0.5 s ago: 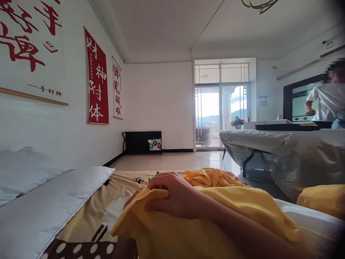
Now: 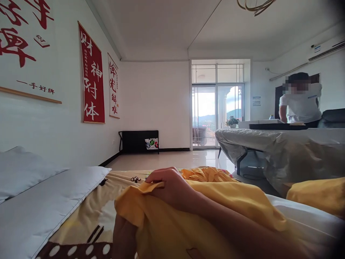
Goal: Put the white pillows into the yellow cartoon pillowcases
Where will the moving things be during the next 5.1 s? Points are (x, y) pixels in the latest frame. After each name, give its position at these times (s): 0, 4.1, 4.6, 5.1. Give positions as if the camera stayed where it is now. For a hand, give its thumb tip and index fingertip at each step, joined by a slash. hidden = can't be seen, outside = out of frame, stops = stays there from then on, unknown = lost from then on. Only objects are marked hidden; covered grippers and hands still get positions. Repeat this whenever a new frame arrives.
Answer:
yellow cartoon pillowcase: (197, 219) (152, 226) (154, 215) (156, 256)
white pillow: (305, 223) outside (250, 203) (202, 208)
right hand: (147, 192)/(143, 191) (226, 186)/(217, 180) (236, 138)/(229, 139) outside/(217, 247)

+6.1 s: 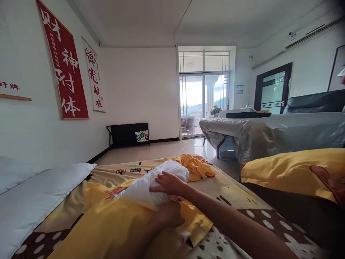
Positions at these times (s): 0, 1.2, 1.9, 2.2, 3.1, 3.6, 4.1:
yellow cartoon pillowcase: (120, 218) (100, 211) (101, 208) (103, 205) (91, 239) (98, 227) (107, 221)
white pillow: (154, 184) (173, 214) (162, 224) (168, 221) outside (192, 254) (186, 247)
right hand: (159, 189)/(150, 192) (162, 186)/(159, 175) (161, 238)/(156, 213) (152, 232)/(146, 211) (154, 215)/(152, 209) (164, 171)/(171, 183) (169, 211)/(163, 172)

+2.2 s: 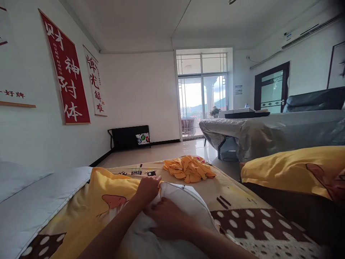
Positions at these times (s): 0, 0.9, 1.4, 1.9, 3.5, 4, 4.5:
yellow cartoon pillowcase: (105, 205) (94, 236) (100, 224) (109, 219) (158, 190) (154, 195) (151, 193)
white pillow: (167, 219) (205, 255) (188, 248) (183, 243) (181, 242) (173, 237) (167, 238)
left hand: (154, 186)/(158, 183) outside (154, 230)/(156, 225) (146, 218)/(147, 225) unknown
right hand: (152, 231)/(146, 210) (153, 214)/(151, 208) (162, 171)/(169, 182) (167, 210)/(161, 173) (188, 200)/(184, 194) (197, 217)/(188, 200) (198, 206)/(195, 208)

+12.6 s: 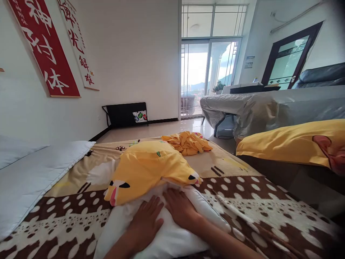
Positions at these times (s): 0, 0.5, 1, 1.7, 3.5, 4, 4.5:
white pillow: (162, 227) (164, 221) (162, 221) (159, 188) (153, 181) (148, 183) (144, 181)
right hand: (168, 202)/(164, 194) (219, 245)/(205, 211) (221, 216)/(208, 214) (164, 153)/(165, 155) unknown

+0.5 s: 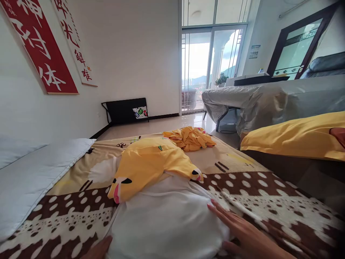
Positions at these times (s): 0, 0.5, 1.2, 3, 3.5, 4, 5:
white pillow: (167, 219) (165, 221) (162, 188) (155, 181) (150, 182) (146, 180) (150, 184)
right hand: (226, 245)/(210, 210) (228, 216)/(214, 214) (167, 151)/(168, 153) unknown

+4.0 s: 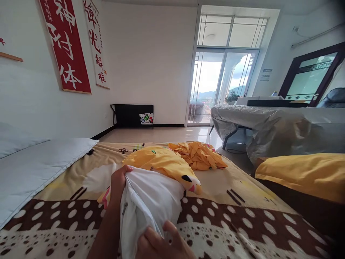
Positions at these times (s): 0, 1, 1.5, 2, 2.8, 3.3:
white pillow: (150, 205) (157, 215) (161, 229) (169, 212) (172, 217) (169, 218)
left hand: (130, 167)/(129, 173) (140, 173)/(139, 175) (168, 191)/(159, 201) (167, 186)/(161, 197) (156, 182)/(160, 186) (150, 184)/(154, 179)

